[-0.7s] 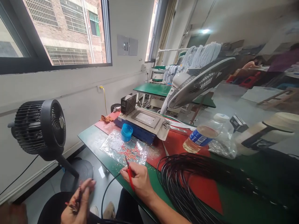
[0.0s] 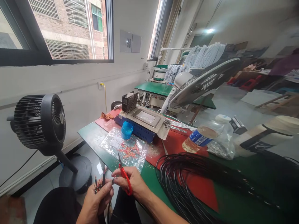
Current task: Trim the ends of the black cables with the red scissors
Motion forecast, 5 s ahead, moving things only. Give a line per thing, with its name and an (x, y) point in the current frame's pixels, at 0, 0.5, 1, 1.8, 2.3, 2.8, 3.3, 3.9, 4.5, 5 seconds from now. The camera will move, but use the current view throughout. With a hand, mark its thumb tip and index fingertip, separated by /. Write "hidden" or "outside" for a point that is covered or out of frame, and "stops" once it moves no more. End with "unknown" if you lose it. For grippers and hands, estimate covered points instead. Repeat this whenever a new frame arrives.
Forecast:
red-handled scissors: (124, 174) (125, 172) (124, 181) (131, 166) (129, 167) (129, 168) (128, 171) stops
bunch of black cables: (99, 187) (103, 186) (97, 174) (105, 168) (107, 176) stops
black cable: (110, 198) (113, 196) (108, 188) (111, 183) (114, 187) (116, 190) stops
left hand: (111, 179)/(112, 183) (115, 182)/(113, 182) (109, 167)/(109, 167) (117, 164)/(117, 163) (119, 172)/(118, 173) (120, 173)/(120, 173) (119, 172)/(120, 179) (120, 175)/(122, 178) (117, 174)/(118, 185) (118, 174)/(119, 179)
right hand: (114, 182)/(113, 178) (119, 174)/(118, 179) (117, 183)/(126, 184) (123, 167)/(130, 175) (122, 168)/(124, 177) (123, 166)/(125, 178) (122, 166)/(122, 181) (121, 167)/(123, 182) (120, 170)/(122, 185) (122, 165)/(122, 181)

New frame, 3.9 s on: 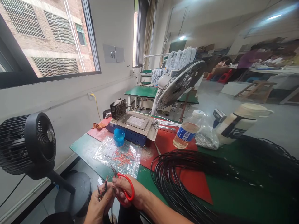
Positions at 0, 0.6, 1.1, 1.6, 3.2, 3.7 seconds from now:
red-handled scissors: (121, 180) (121, 182) (121, 180) (121, 180) (122, 186) (110, 207)
bunch of black cables: (102, 192) (101, 193) (102, 191) (101, 190) (98, 190) (96, 195)
black cable: (112, 204) (113, 204) (113, 203) (110, 203) (106, 201) hidden
left hand: (114, 186)/(116, 190) (111, 186)/(113, 198) (112, 185)/(114, 191) (111, 184)/(113, 184) (107, 182)/(108, 182) (104, 184)/(108, 184)
right hand: (114, 177)/(118, 193) (113, 181)/(117, 197) (115, 175)/(117, 192) (114, 178)/(118, 194) (113, 183)/(116, 185) (110, 200)/(106, 198)

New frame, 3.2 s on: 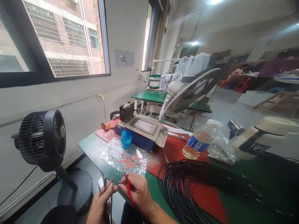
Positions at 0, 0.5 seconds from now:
red-handled scissors: (129, 189) (116, 208)
right hand: (120, 185)/(122, 187) (117, 202)/(113, 199)

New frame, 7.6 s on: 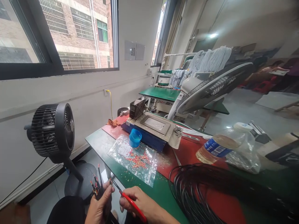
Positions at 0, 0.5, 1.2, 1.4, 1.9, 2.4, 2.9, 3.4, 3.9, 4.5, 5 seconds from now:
red-handled scissors: (128, 199) (128, 198) (128, 197) (130, 191) (176, 190) (154, 184) (137, 180) (138, 186) (138, 183) (139, 183) (130, 189)
bunch of black cables: (98, 190) (99, 190) (99, 191) (98, 192) (102, 196) (107, 194) (105, 209) (111, 198) (112, 196) (114, 196) (103, 192)
black cable: (111, 184) (112, 185) (113, 184) (112, 194) hidden hidden hidden hidden hidden hidden hidden
black cable: hidden hidden hidden hidden (144, 204) (131, 200) (120, 196) (122, 198) (124, 203) (127, 204) (121, 209)
left hand: (112, 185)/(111, 182) (114, 186)/(111, 183) (113, 185)/(111, 183) (112, 185)/(109, 182) (107, 182)/(110, 176) (115, 189)/(117, 186) (112, 204)/(114, 199) (127, 194)/(124, 190) (127, 192)/(126, 192) (130, 194)/(130, 196) (114, 184)/(115, 186)
right hand: (120, 200)/(122, 213) (121, 200)/(122, 213) (122, 196)/(122, 213) (121, 192)/(122, 203) (160, 181)/(163, 190) unknown

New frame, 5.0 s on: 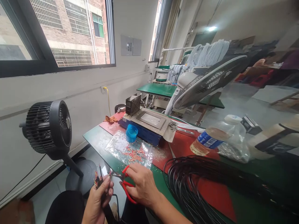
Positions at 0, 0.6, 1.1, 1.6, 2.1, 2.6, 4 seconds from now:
red-handled scissors: (125, 181) (124, 182) (128, 181) (133, 173) (138, 164) (135, 168) (134, 170)
bunch of black cables: (100, 184) (98, 185) (101, 176) (110, 165) (115, 172) (115, 175) (115, 176)
black cable: (116, 198) (115, 199) (117, 192) (122, 185) (125, 189) (126, 193) (125, 194)
left hand: (110, 176)/(111, 179) (109, 178)/(110, 182) (110, 168)/(112, 169) (123, 160)/(121, 160) (126, 169)/(126, 168) (126, 171)/(127, 176) (125, 171)/(126, 177)
right hand: (123, 181)/(128, 179) (126, 175)/(129, 182) (121, 185)/(132, 184) (127, 174)/(141, 177) (132, 161)/(133, 174) (130, 165)/(131, 179) (129, 168)/(128, 182)

